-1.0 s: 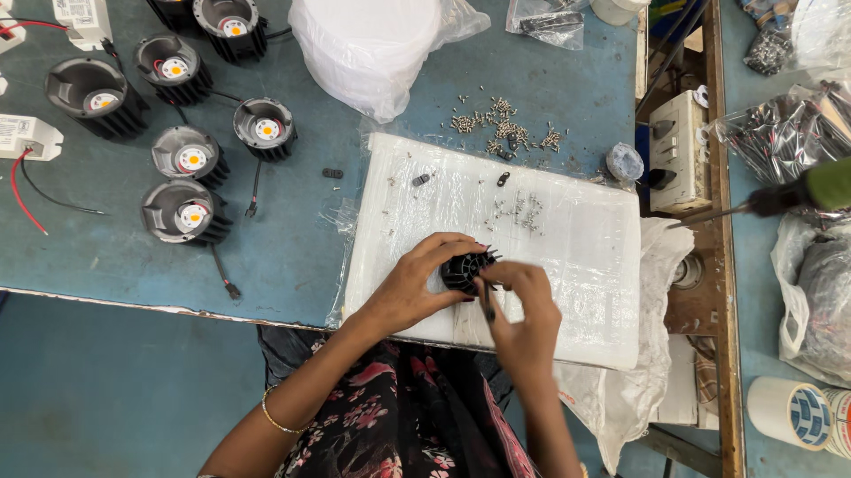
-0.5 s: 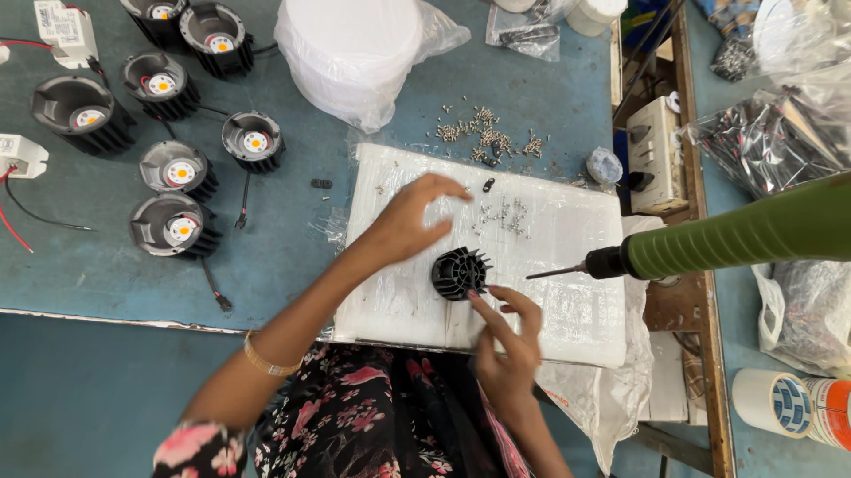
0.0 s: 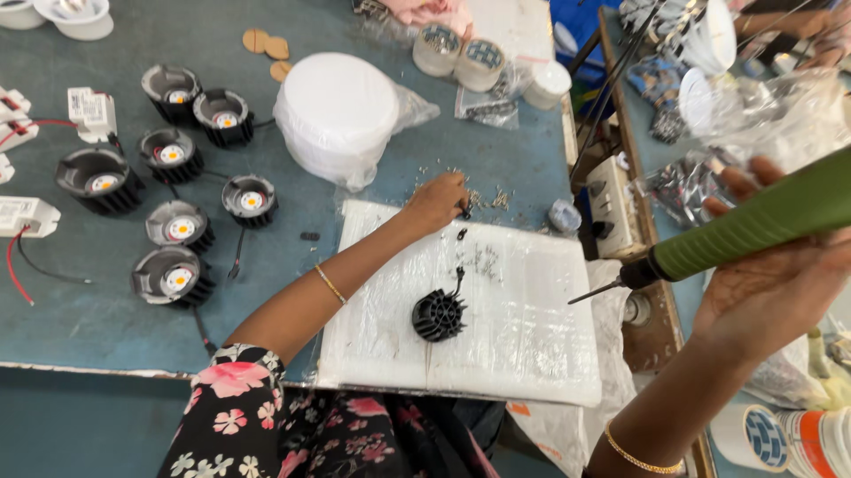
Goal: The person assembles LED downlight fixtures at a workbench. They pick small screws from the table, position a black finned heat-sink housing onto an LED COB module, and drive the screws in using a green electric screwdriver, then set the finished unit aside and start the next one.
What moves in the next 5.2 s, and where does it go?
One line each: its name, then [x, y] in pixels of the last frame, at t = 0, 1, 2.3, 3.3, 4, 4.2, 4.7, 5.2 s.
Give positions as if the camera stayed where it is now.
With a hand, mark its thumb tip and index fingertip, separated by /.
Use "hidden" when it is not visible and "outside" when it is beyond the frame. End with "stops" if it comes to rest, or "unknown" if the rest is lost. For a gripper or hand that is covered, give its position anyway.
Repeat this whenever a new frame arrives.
green electric screwdriver: [751, 223] [655, 86] [633, 99] [622, 101] [611, 101] [608, 101] [614, 100] [645, 103]
left hand: [461, 213]/[462, 208] [493, 193]/[493, 175] [485, 195]/[486, 188] stops
right hand: outside/[797, 199] [662, 107]/[613, 83] [651, 121]/[590, 112] [635, 133]/[577, 115] [625, 129]/[568, 114] [621, 129]/[567, 112] [631, 129]/[571, 113] [660, 133]/[607, 113]

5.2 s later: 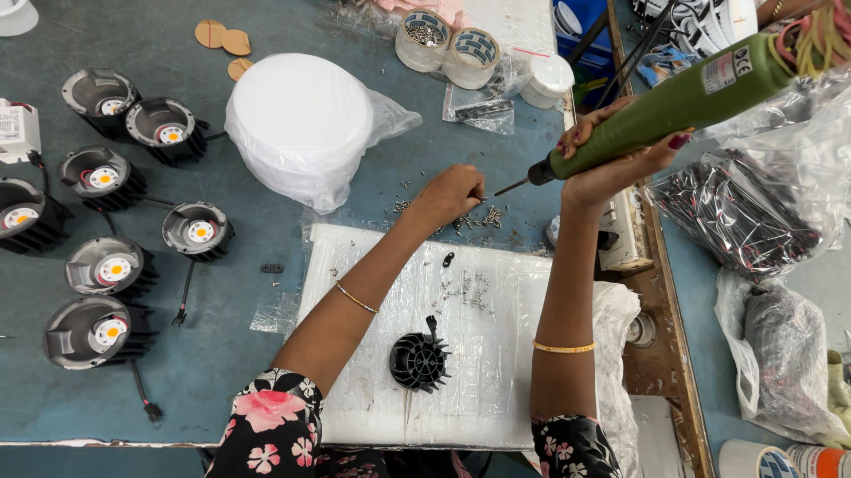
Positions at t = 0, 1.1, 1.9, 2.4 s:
green electric screwdriver: [661, 112] [666, 109] [665, 109] [642, 107]
right hand: [679, 152]/[615, 122] [682, 151]/[621, 116] [678, 150]/[618, 113] [663, 141]/[592, 114]

